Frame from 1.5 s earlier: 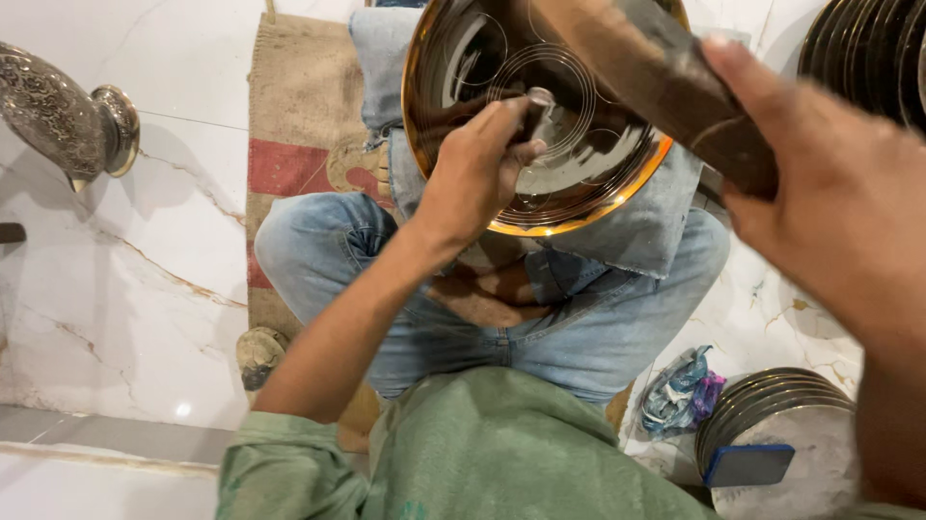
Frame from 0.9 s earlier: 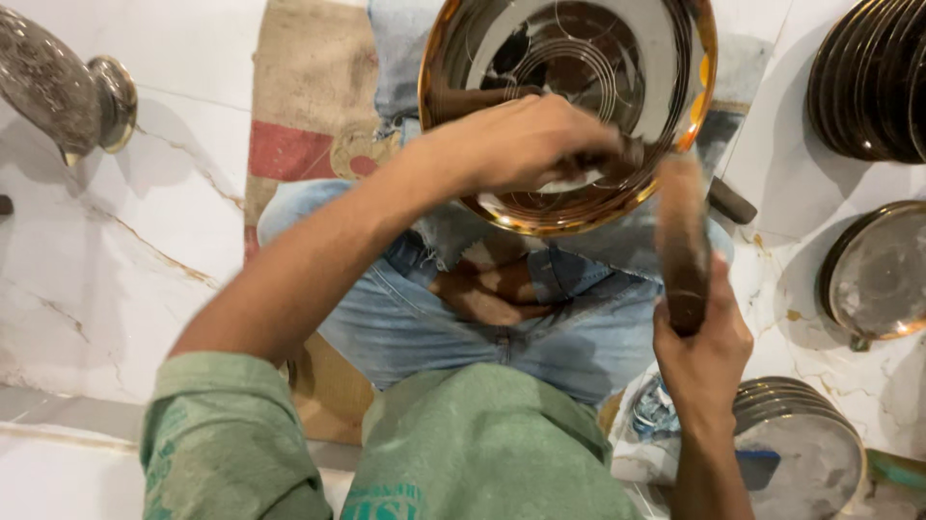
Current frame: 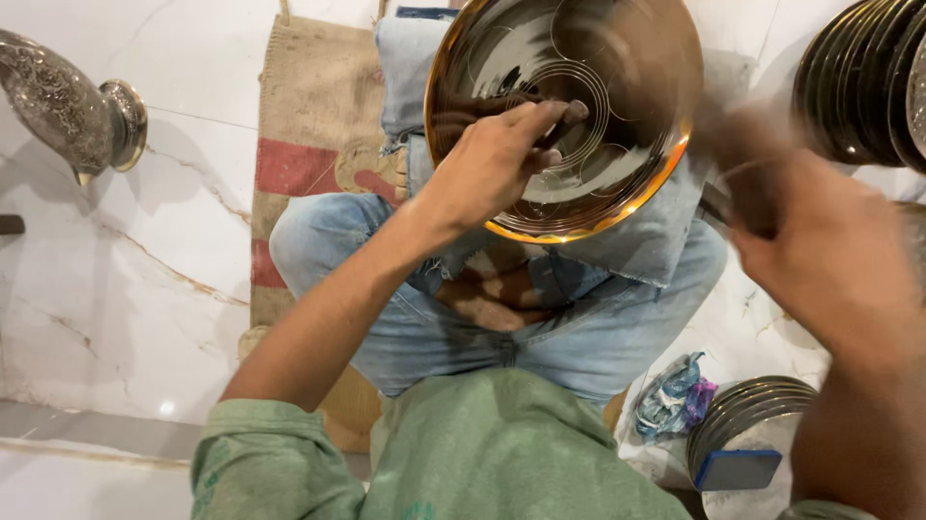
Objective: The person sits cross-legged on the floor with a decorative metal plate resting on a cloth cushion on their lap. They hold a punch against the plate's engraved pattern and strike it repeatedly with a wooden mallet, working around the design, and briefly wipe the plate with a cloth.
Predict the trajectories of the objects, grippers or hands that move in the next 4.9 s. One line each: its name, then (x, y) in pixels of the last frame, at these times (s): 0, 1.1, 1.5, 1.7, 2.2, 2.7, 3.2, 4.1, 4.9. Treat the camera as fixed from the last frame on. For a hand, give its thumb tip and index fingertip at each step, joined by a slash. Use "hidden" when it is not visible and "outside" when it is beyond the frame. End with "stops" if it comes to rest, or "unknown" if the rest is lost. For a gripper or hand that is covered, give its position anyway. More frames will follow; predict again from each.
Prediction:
wooden mallet stick: (731, 152) (674, 111) (706, 202) (690, 244) (717, 222) (705, 123) (631, 106) (580, 151) (666, 127)
metal punch: (558, 127) (522, 144) (571, 160) (604, 182) (547, 131) (543, 137) (498, 161) (487, 195) (533, 157)
left hand: (545, 157)/(566, 107) (538, 162)/(532, 141) (570, 184)/(593, 146) (575, 201)/(602, 175) (557, 165)/(561, 103) (542, 161)/(551, 110) (520, 162)/(502, 140) (510, 189)/(477, 179) (552, 169)/(546, 145)
right hand: (726, 206)/(746, 138) (746, 185)/(676, 74) (712, 251)/(754, 167) (678, 286)/(763, 232) (676, 276)/(763, 213) (712, 191)/(725, 77) (727, 160)/(627, 90) (659, 172)/(563, 110) (752, 172)/(688, 66)

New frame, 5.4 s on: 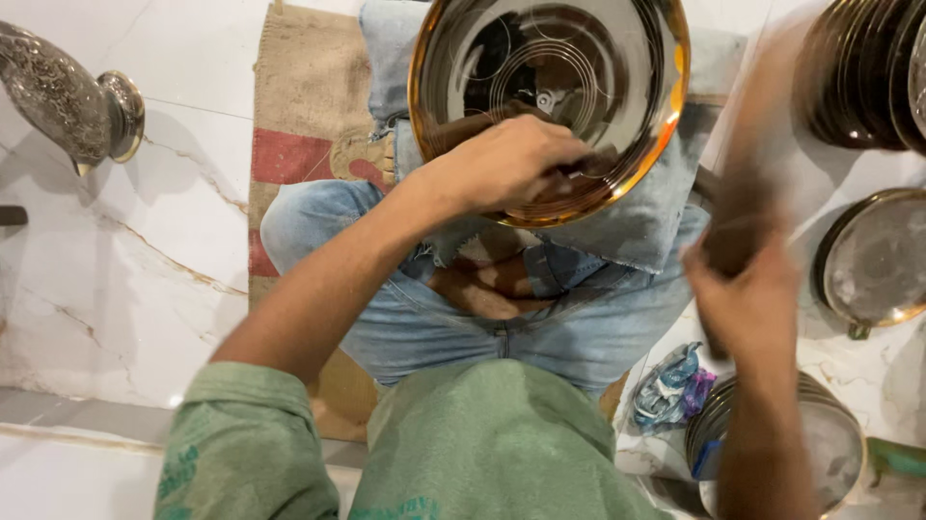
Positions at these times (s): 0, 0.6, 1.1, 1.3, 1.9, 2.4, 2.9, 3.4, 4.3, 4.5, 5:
wooden mallet stick: (744, 209) (686, 198) (628, 108) (615, 103) (595, 166) (687, 280) (709, 300) (692, 158) (720, 153) (682, 222) (675, 286)
metal punch: (582, 165) (503, 129) (491, 140) (483, 146) (473, 198) (595, 188) (592, 195) (494, 164) (571, 163) (583, 179) (613, 176)
left hand: (563, 183)/(586, 162) (520, 149)/(509, 102) (509, 151)/(500, 118) (503, 156)/(488, 132) (489, 173)/(463, 148) (571, 209)/(626, 177) (570, 209)/(613, 181) (524, 172)/(495, 138) (557, 187)/(585, 146) (569, 206)/(610, 175) (592, 210)/(636, 176)
right hand: (685, 253)/(732, 196) (648, 253)/(735, 182) (698, 128)/(618, 23) (693, 136)/(595, 34) (647, 192)/(560, 117) (655, 303)/(670, 284) (642, 327)/(659, 301) (658, 236)/(738, 139) (718, 230)/(730, 146) (687, 261)/(740, 214) (627, 311)/(692, 281)

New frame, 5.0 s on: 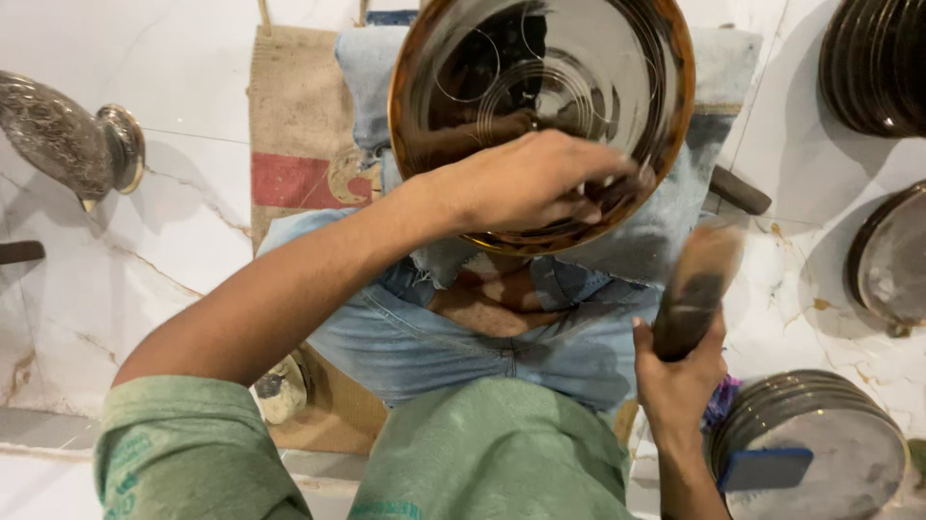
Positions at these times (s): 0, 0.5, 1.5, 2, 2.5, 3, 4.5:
wooden mallet stick: (692, 296) (696, 283) (614, 61) (632, 130) (702, 222) (707, 299) (623, 83)
metal punch: (615, 191) (613, 217) (486, 196) (504, 182) (586, 181) (620, 184) (486, 186)
left hand: (594, 228)/(640, 190) (584, 232)/(634, 210) (515, 196)/(491, 176) (523, 191)/(506, 166) (584, 219)/(611, 176) (593, 220)/(637, 177) (519, 187)/(488, 170)
right hand: (641, 323)/(711, 290) (673, 309)/(747, 282) (675, 146)/(661, 18) (721, 178)/(645, 68) (718, 272)/(785, 205) (644, 325)/(719, 292) (685, 145)/(646, 13)

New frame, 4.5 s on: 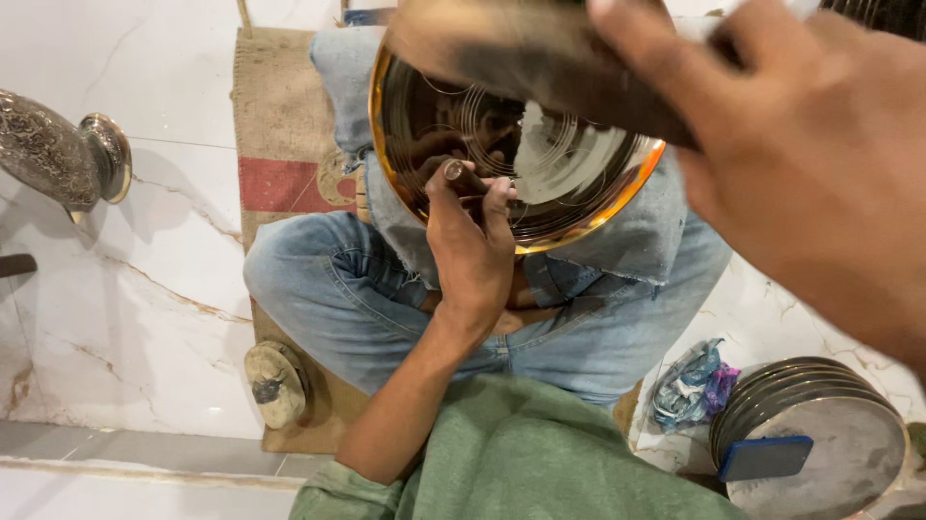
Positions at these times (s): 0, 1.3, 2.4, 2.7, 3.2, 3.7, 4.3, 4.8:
wooden mallet stick: (593, 75) (748, 258) (637, 126) (608, 104) (619, 148) (718, 103) (775, 224) (772, 304)
metal punch: (469, 183) (586, 139) (504, 156) (463, 188) (474, 192) (531, 148) (549, 102) (606, 188)
left hand: (502, 183)/(469, 167) (585, 187)/(609, 130) (520, 170)/(506, 136) (502, 178)/(473, 163) (504, 175)/(480, 170) (545, 166)/(540, 130) (583, 149)/(595, 95) (574, 205)/(626, 171)
right hand: (660, 136)/(612, 2) (673, 296)/(752, 253) (718, 171)/(656, 61) (730, 185)/(633, 64) (679, 159)/(566, 63) (737, 184)/(718, 65) (692, 274)/(784, 223) (679, 285)/(779, 265)

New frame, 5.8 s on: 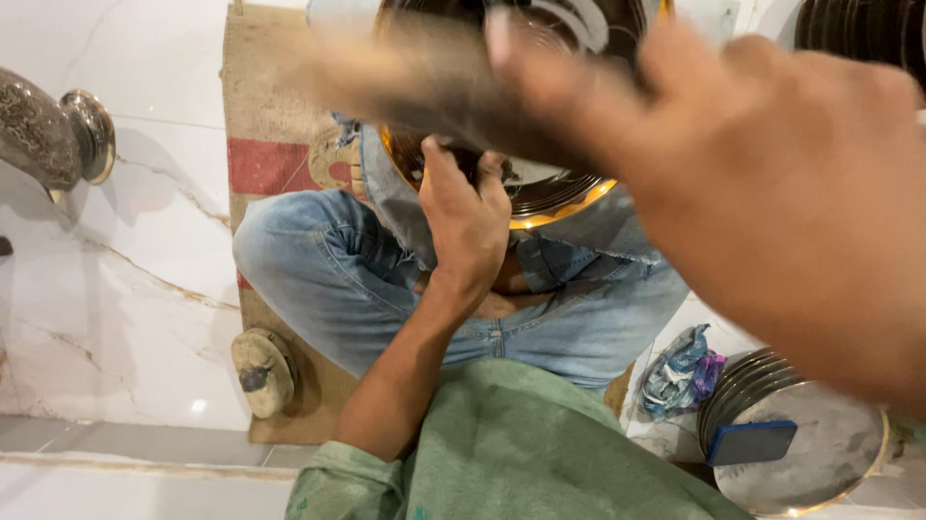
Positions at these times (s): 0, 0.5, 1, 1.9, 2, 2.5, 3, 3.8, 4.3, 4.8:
wooden mallet stick: (506, 104) (606, 87) (692, 73) (747, 203) (770, 230) (669, 314) (673, 208) (865, 227) (833, 230) (796, 334)
metal punch: (463, 159) (463, 142) (520, 107) (580, 127) (583, 131) (588, 201) (424, 49) (472, 132) (475, 139) (502, 105)
left hand: (497, 148)/(470, 139) (502, 137)/(476, 131) (535, 128)/(523, 93) (554, 159)/(597, 104) (560, 161)/(604, 112) (569, 182)/(606, 190) (458, 63)/(436, 18) (505, 133)/(487, 112) (515, 138)/(497, 120) (533, 131)/(513, 70)

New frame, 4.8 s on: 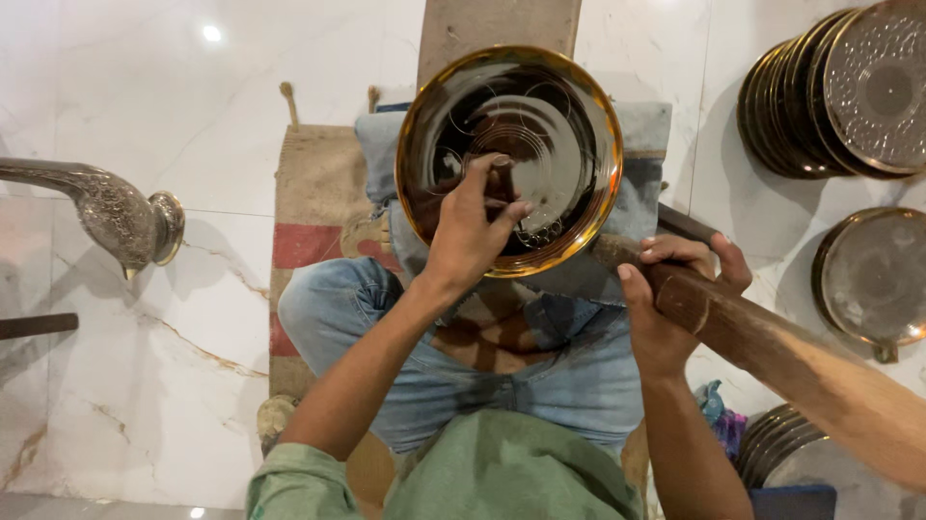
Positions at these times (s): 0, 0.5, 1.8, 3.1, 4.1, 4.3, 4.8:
wooden mallet stick: (767, 354) (772, 161) (680, 240) (744, 257) (659, 227) (650, 176) (608, 141)
metal punch: (499, 185) (514, 188) (560, 223) (577, 173) (566, 180) (530, 174) (497, 175)
left hand: (525, 203)/(506, 160) (529, 208)/(520, 164) (548, 248)/(570, 213) (562, 201)/(589, 151) (552, 201)/(583, 169) (530, 192)/(544, 152) (523, 185)/(511, 154)
right hand: (625, 263)/(720, 242) (689, 200)/(789, 102) (661, 290)/(695, 232) (664, 300)/(753, 251) (663, 281)/(718, 203) (697, 244)/(685, 145) (657, 224)/(668, 123)

